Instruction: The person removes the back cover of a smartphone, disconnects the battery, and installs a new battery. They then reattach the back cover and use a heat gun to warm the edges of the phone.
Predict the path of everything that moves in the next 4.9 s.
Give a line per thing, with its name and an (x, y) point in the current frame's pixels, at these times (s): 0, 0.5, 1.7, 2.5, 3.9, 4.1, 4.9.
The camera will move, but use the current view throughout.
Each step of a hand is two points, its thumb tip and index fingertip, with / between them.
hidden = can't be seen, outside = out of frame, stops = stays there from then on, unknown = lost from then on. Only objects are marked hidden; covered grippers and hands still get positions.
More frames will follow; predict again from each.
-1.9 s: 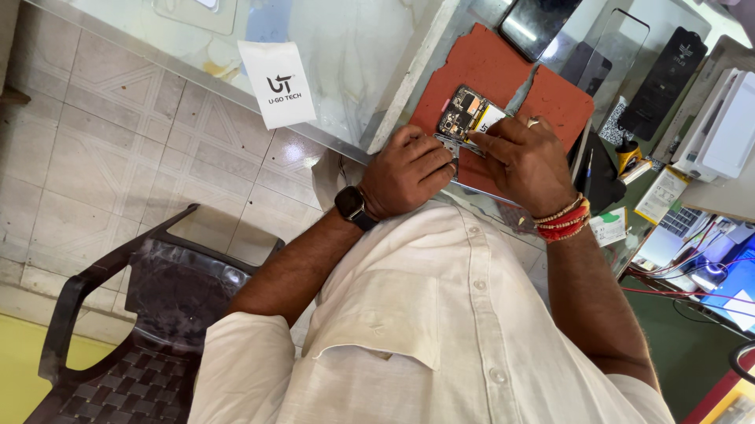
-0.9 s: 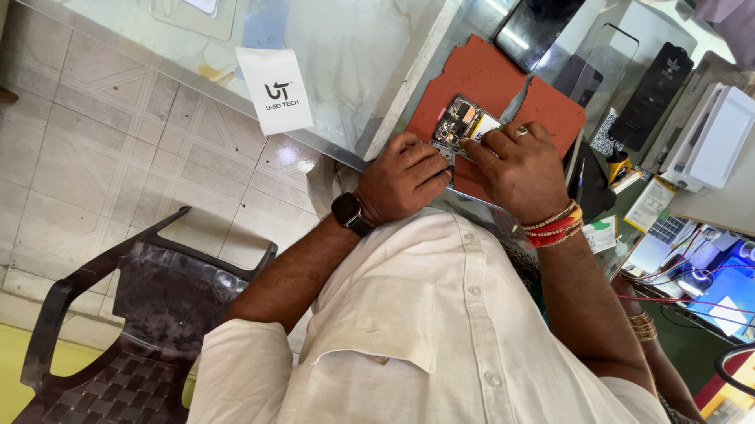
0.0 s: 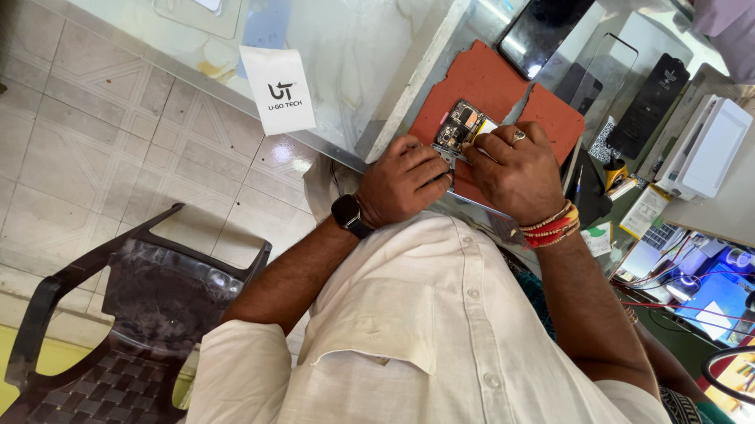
grey phone back frame: (468, 180) (468, 180) (480, 149) (481, 151) (484, 139) stops
left hand: (444, 185)/(446, 178) (438, 182)/(443, 176) (446, 166)/(474, 87) (441, 163)/(474, 89) (415, 129)/(428, 70) (423, 134)/(446, 74) (443, 141)/(477, 95)
right hand: (458, 163)/(465, 147) (481, 164)/(484, 149) (521, 167)/(520, 160) (531, 169)/(539, 160) (471, 169)/(468, 140) (469, 168)/(465, 141) (467, 171)/(460, 144)

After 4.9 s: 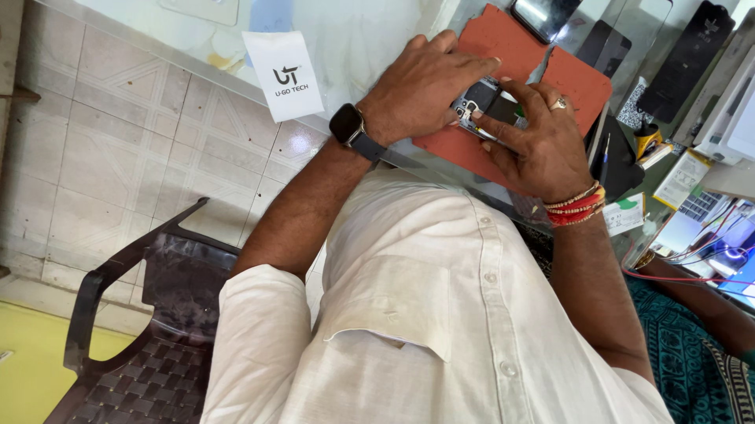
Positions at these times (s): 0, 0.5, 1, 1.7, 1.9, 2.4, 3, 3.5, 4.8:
grey phone back frame: (500, 115) (495, 118) (500, 116) (496, 122) (493, 124) (492, 124) (486, 124) stops
left hand: (458, 117)/(492, 65) (458, 118)/(480, 83) (443, 125)/(488, 50) (458, 143)/(491, 82) (460, 139)/(487, 90) (466, 149)/(509, 94) (479, 139)/(516, 104) (512, 159)/(539, 119) (513, 148)/(538, 117)
right hand: (484, 147)/(475, 119) (480, 152)/(471, 122) (456, 140)/(455, 110) (501, 152)/(527, 118) (516, 170)/(540, 146) (516, 170)/(528, 166) (505, 168)/(526, 161) (505, 167)/(546, 133) (515, 170)/(524, 164)

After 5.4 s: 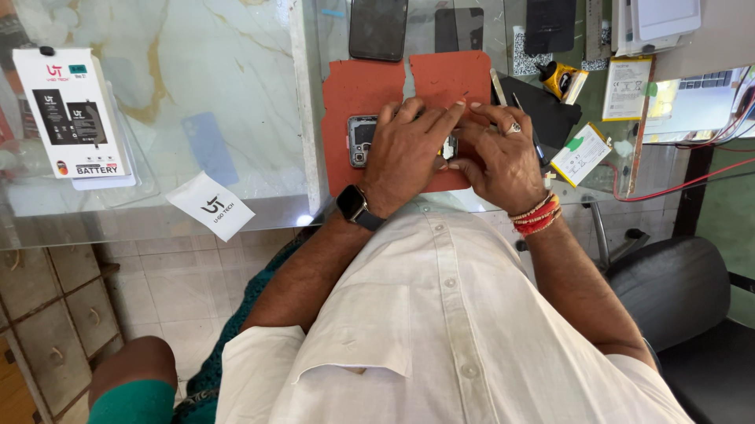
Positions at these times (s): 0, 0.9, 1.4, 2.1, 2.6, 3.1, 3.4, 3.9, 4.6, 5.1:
left hand: (450, 160)/(461, 102) (445, 163)/(450, 107) (445, 163)/(454, 110) (445, 166)/(456, 100) (446, 168)/(445, 100) (447, 169)/(448, 113) (448, 167)/(451, 116) (446, 166)/(449, 114) (369, 176)/(358, 105) (367, 164)/(364, 97)
right hand: (449, 164)/(458, 131) (448, 166)/(466, 110) (447, 166)/(465, 113) (451, 147)/(459, 102) (448, 143)/(455, 114) (460, 123)/(462, 122) (464, 117)/(461, 128) (461, 115)/(457, 128) (463, 116)/(467, 119) (464, 110)/(465, 112)

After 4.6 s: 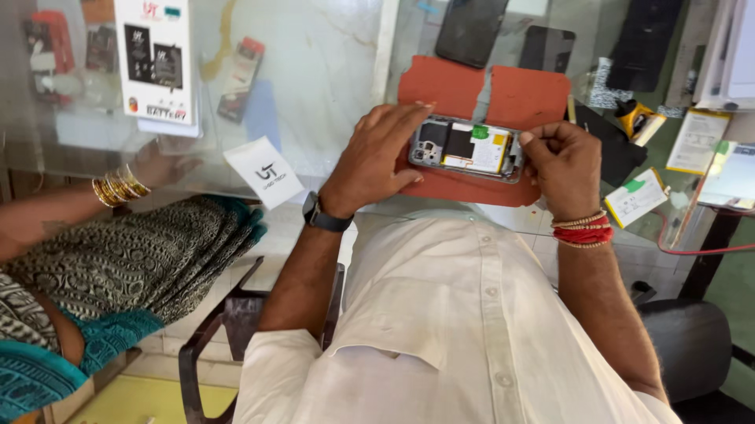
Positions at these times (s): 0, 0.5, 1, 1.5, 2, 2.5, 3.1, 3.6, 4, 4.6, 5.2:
grey phone back frame: (466, 148) (469, 145) (470, 144) (467, 144) (468, 142) (468, 142) (469, 140) (472, 136) (449, 132) (453, 116) (457, 116)
left hand: (420, 176)/(428, 104) (418, 163)/(435, 97) (418, 160)/(434, 103) (420, 158)/(440, 105) (427, 188)/(418, 175) (422, 190)/(420, 178) (422, 187)/(427, 167) stops
right hand: (523, 135)/(525, 139) (527, 131)/(526, 132) (520, 133)/(524, 131) (479, 154)/(503, 118) (441, 167)/(440, 130) (446, 172)/(439, 131) (445, 168)/(438, 131) (460, 164)/(443, 132) (441, 158)/(423, 123) (489, 117)/(489, 88) (456, 157)/(448, 150)

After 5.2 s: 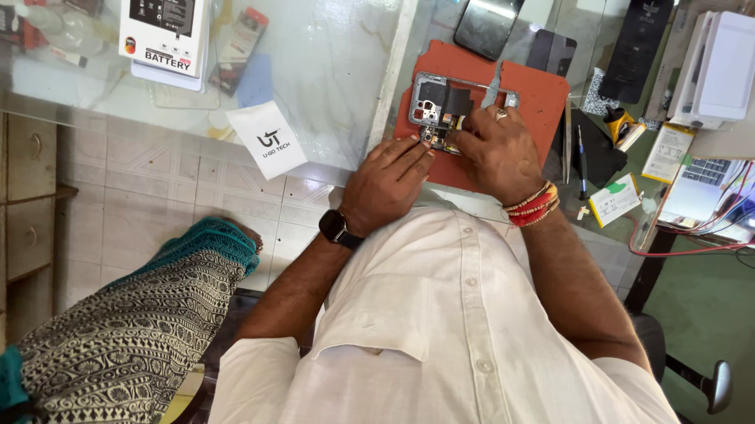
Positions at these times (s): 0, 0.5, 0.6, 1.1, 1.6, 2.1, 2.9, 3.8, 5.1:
grey phone back frame: (462, 107) (462, 107) (462, 107) (456, 107) (452, 117) (430, 112) (455, 71) (435, 83) (411, 112)
left hand: (423, 174)/(428, 152) (421, 171)/(429, 151) (421, 171)/(429, 151) (418, 153)/(419, 124) (439, 156)/(437, 142) (444, 153)/(452, 143) (456, 123)/(466, 114) (450, 125)/(449, 121) (425, 154)/(420, 131)
right hand: (457, 147)/(451, 140) (457, 137)/(447, 134) (456, 137)/(445, 131) (492, 138)/(514, 89) (491, 137)/(506, 124) (476, 161)/(477, 160) (477, 139)/(491, 116) (464, 136)/(475, 123) (468, 144)/(467, 134)

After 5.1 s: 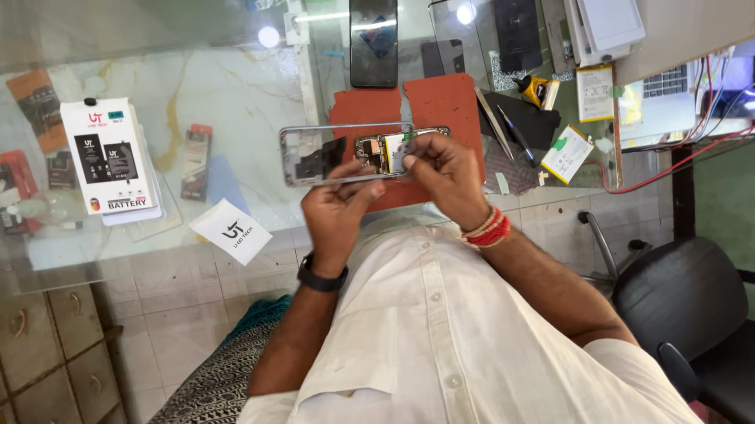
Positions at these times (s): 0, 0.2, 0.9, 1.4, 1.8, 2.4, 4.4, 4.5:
grey phone back frame: (348, 154) (422, 101) (440, 166) (512, 230) (613, 283) (721, 294) outside outside
left hand: (373, 185)/(361, 167) (314, 198)/(287, 165) (369, 134)/(380, 114) (525, 181)/(546, 169) (636, 245)/(650, 240) outside outside outside
right hand: (409, 160)/(405, 152) (479, 129)/(475, 122) (496, 142)/(482, 132) (571, 190)/(565, 180) (654, 259)/(648, 255) outside outside outside

